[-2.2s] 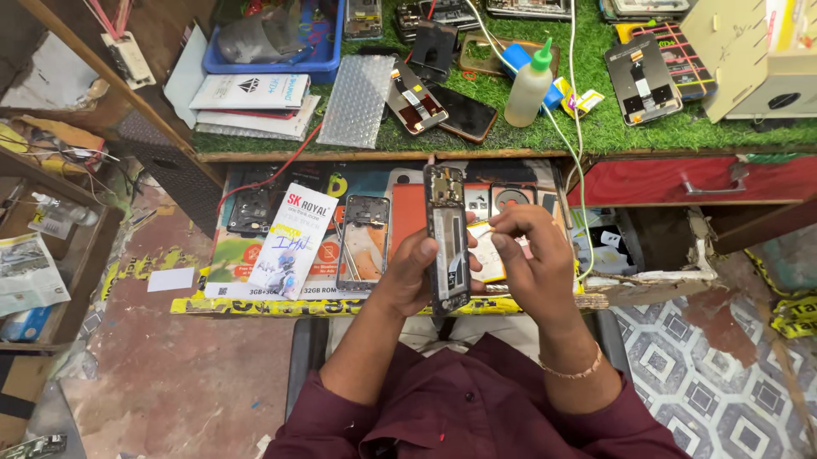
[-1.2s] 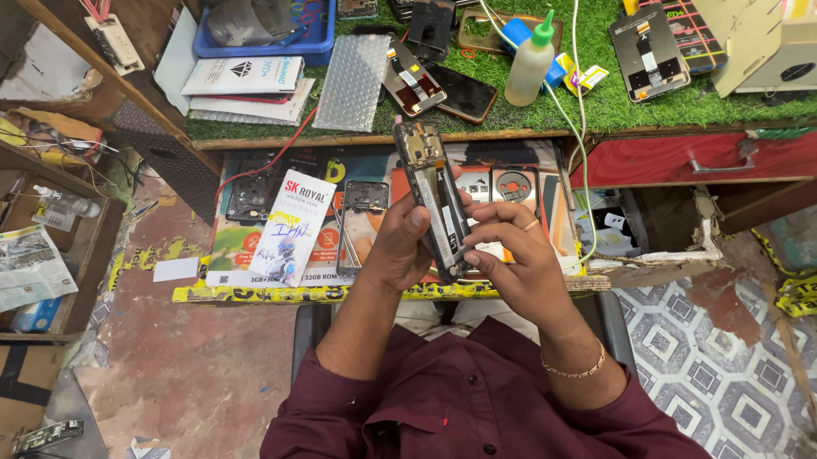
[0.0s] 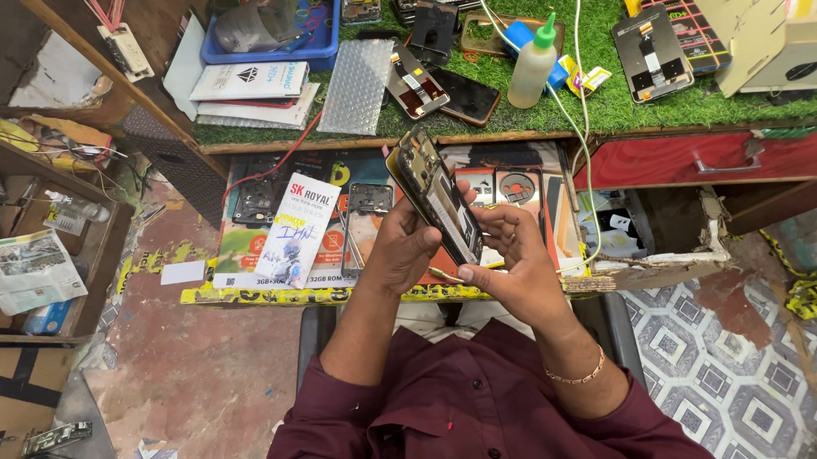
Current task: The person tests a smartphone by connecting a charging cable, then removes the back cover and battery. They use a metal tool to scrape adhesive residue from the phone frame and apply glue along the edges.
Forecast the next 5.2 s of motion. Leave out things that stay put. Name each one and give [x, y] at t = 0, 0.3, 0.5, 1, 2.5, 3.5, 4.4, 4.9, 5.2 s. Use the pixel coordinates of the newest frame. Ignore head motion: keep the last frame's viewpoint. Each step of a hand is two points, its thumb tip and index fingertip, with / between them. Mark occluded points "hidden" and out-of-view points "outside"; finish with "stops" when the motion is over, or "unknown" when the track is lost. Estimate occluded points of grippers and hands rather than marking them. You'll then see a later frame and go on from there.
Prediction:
black phone chassis with circuit board: [439, 198] [444, 196] [450, 192] [457, 187] [515, 173] [293, 211] [285, 215] [279, 217] [265, 220]
yellow-backed display panel: [406, 185] [412, 194] [416, 198] [409, 199] [431, 245] [422, 241] stops
hollow black phone midframe: [368, 227] [368, 227] [368, 227] [368, 227] [368, 227] [368, 227] [364, 214] [366, 209] [352, 202]
left hand: [434, 235]/[449, 175] [433, 238]/[447, 184] [426, 232]/[435, 185] [416, 227]/[423, 172] [421, 232]/[424, 240] [297, 215]/[290, 200] [294, 219]/[279, 211] [289, 219]/[277, 215] [275, 220]/[267, 217]
right hand: [461, 270]/[485, 212] [461, 272]/[494, 207] [464, 269]/[499, 202] [469, 267]/[507, 198] [518, 240]/[537, 189] [359, 227]/[351, 213] [334, 255]/[341, 238] [334, 248]/[341, 237] [321, 246]/[328, 233]

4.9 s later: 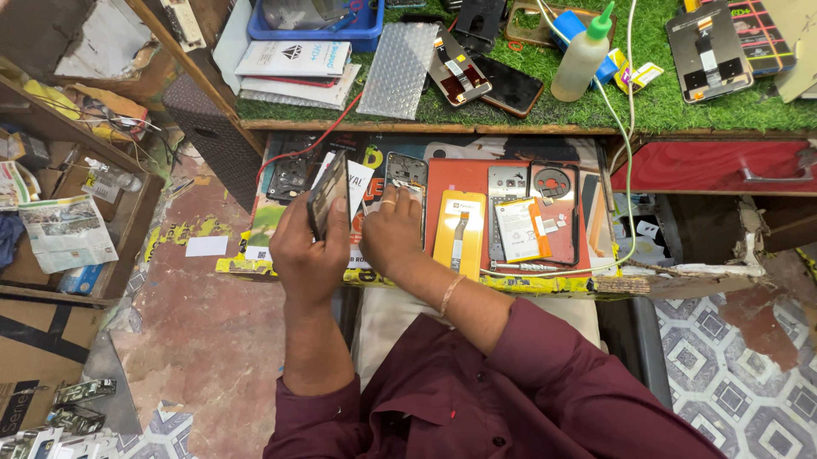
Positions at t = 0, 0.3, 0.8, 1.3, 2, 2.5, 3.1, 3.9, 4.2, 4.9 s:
black phone chassis with circuit board: [328, 196] [315, 198] [305, 196] [303, 194] [294, 201] [309, 205] [460, 227] [491, 235] stops
long metal tweezers: hidden hidden hidden hidden hidden [398, 198] [596, 173] [668, 264] [664, 274] [659, 244]
left hand: [338, 199]/[326, 193] [326, 198]/[317, 195] [316, 198]/[306, 197] [309, 201]/[296, 192] [302, 208]/[286, 195] [317, 210]/[295, 164] [465, 231]/[463, 205] [512, 246]/[526, 225] [513, 247]/[527, 226] [519, 254]/[525, 234]
right hand: [370, 232]/[377, 222] [358, 229]/[366, 217] [359, 239]/[359, 222] [358, 232]/[354, 206] [331, 203]/[350, 175] [397, 187]/[391, 203] [573, 206]/[569, 187] [577, 251]/[588, 241] [569, 254]/[585, 242] [571, 249]/[572, 242]

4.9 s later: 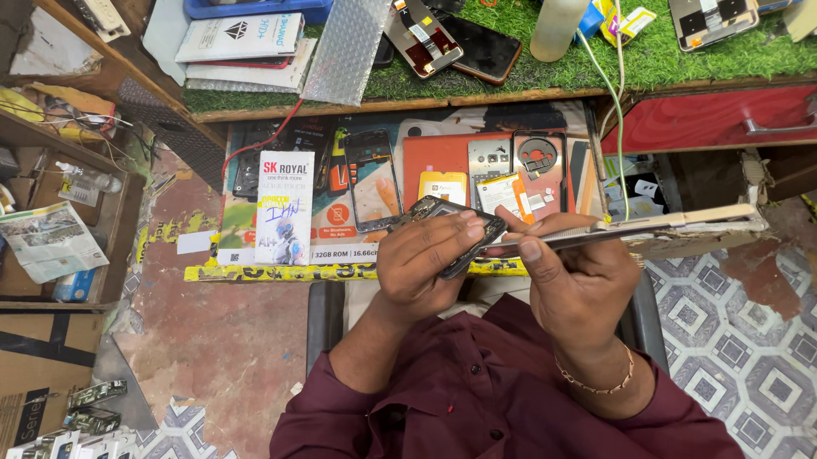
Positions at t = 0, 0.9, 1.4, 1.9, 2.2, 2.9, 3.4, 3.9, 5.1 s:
long metal tweezers: [622, 229] [630, 232] [633, 243] [625, 269] [627, 253] [598, 214] [604, 208] [625, 262] [620, 227]
right hand: [529, 240]/[531, 231] [546, 237]/[545, 236] [538, 241]/[540, 229] [526, 246]/[536, 235] [527, 246]/[534, 235] [529, 233]/[522, 226] [543, 229]/[532, 223] [524, 253]/[524, 248] [530, 244]/[524, 235]

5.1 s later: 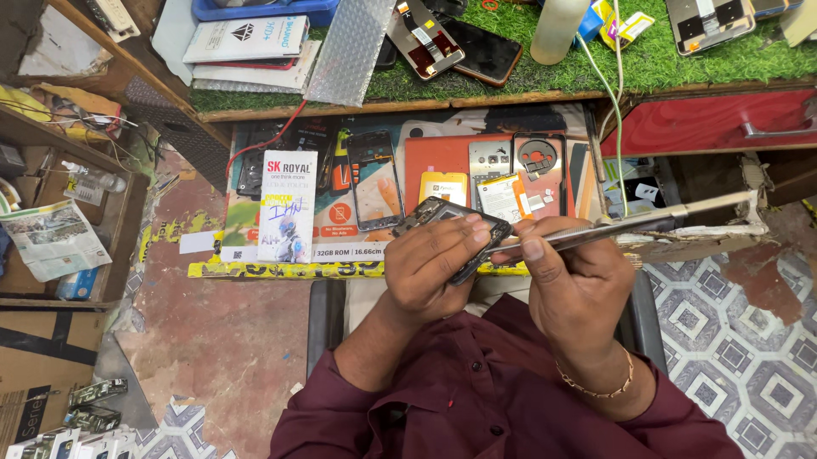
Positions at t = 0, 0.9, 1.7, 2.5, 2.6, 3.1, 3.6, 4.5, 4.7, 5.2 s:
black phone chassis with circuit board: [456, 235] [457, 235] [458, 236] [462, 235] [467, 238] [531, 317] [488, 224] [471, 229] stops
long metal tweezers: [622, 224] [612, 214] [607, 213] [593, 198] [597, 199] [646, 195] [547, 202] [677, 182] [699, 200] [693, 210]
left hand: [480, 248]/[485, 232] [477, 249]/[481, 233] [479, 248]/[483, 233] [486, 252]/[489, 237] [491, 253]/[492, 237] [514, 388]/[567, 385] [439, 271]/[492, 156] [483, 238]/[473, 220] [492, 242]/[485, 228] [496, 251]/[494, 232]
right hand: [531, 241]/[526, 233] [540, 235]/[529, 229] [543, 234]/[529, 228] [547, 231]/[529, 227] [562, 227]/[541, 225] [607, 223]/[600, 197] [565, 212]/[519, 188] [620, 228]/[608, 196] [608, 252]/[611, 196] [627, 229]/[604, 183]

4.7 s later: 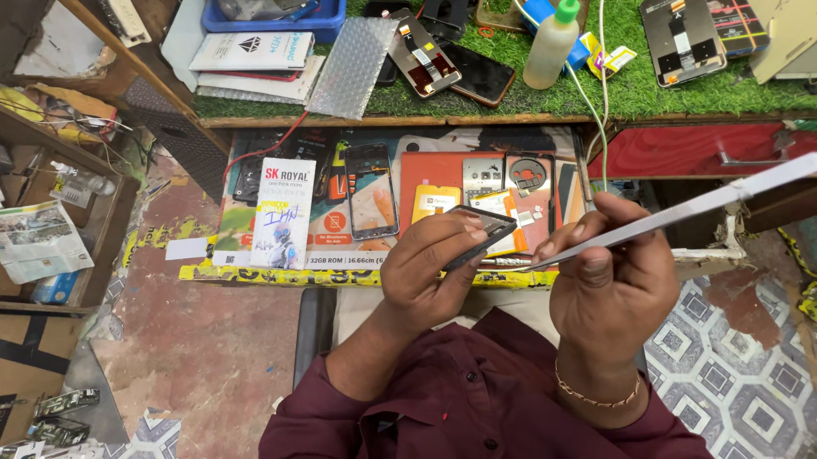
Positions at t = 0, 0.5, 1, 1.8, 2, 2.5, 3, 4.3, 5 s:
black phone chassis with circuit board: [470, 235] [465, 237] [449, 241] [442, 247] [439, 247] [455, 254] [442, 259] [450, 264] [449, 263]
long metal tweezers: [677, 214] [671, 224] [663, 219] [649, 249] [644, 273] [611, 349] [665, 313] [673, 297] [666, 313]
left hand: [484, 251]/[478, 236] [487, 260]/[486, 240] [480, 257]/[482, 236] [474, 268]/[490, 236] [471, 267]/[489, 236] [476, 271]/[483, 243] [477, 282]/[489, 252] [479, 292]/[494, 263] [477, 284]/[493, 258]
right hand: [594, 261]/[597, 210] [612, 241]/[590, 198] [592, 227]/[590, 211] [543, 252]/[561, 235] [530, 259]/[548, 242] [514, 273]/[541, 271] [558, 284]/[587, 269] [567, 283]/[591, 274] [538, 276]/[558, 268]

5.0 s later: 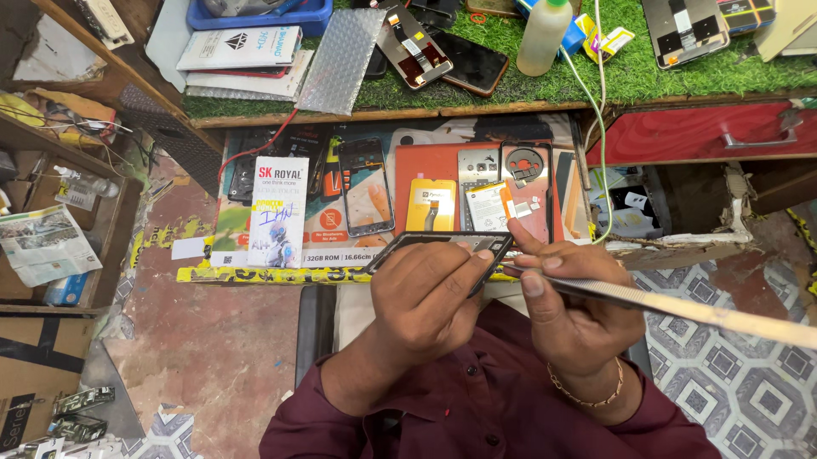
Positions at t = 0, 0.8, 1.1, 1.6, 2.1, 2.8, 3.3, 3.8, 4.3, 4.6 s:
black phone chassis with circuit board: [442, 259] [454, 249] [459, 240] [464, 237] [464, 236] [460, 237] [459, 238] [448, 245] [458, 247] [453, 249]
long metal tweezers: [664, 303] [637, 235] [652, 291] [627, 252] [635, 243] [621, 230] [628, 282] [601, 206] [664, 276] [664, 301]
left hand: [472, 278]/[486, 252] [485, 269]/[481, 257] [486, 265]/[478, 252] [485, 263]/[478, 248] [483, 261]/[478, 249] [483, 257]/[474, 248] [483, 259]/[483, 243] [468, 266]/[488, 251] [479, 273]/[480, 263] [473, 273]/[480, 265]
right hand: [533, 269]/[553, 260] [547, 260]/[553, 247] [526, 269]/[542, 261] [511, 259]/[513, 246] [520, 259]/[521, 249] [523, 254]/[515, 248] [503, 264]/[511, 252] [517, 251]/[510, 241] [536, 279]/[557, 259] [528, 286]/[552, 270]

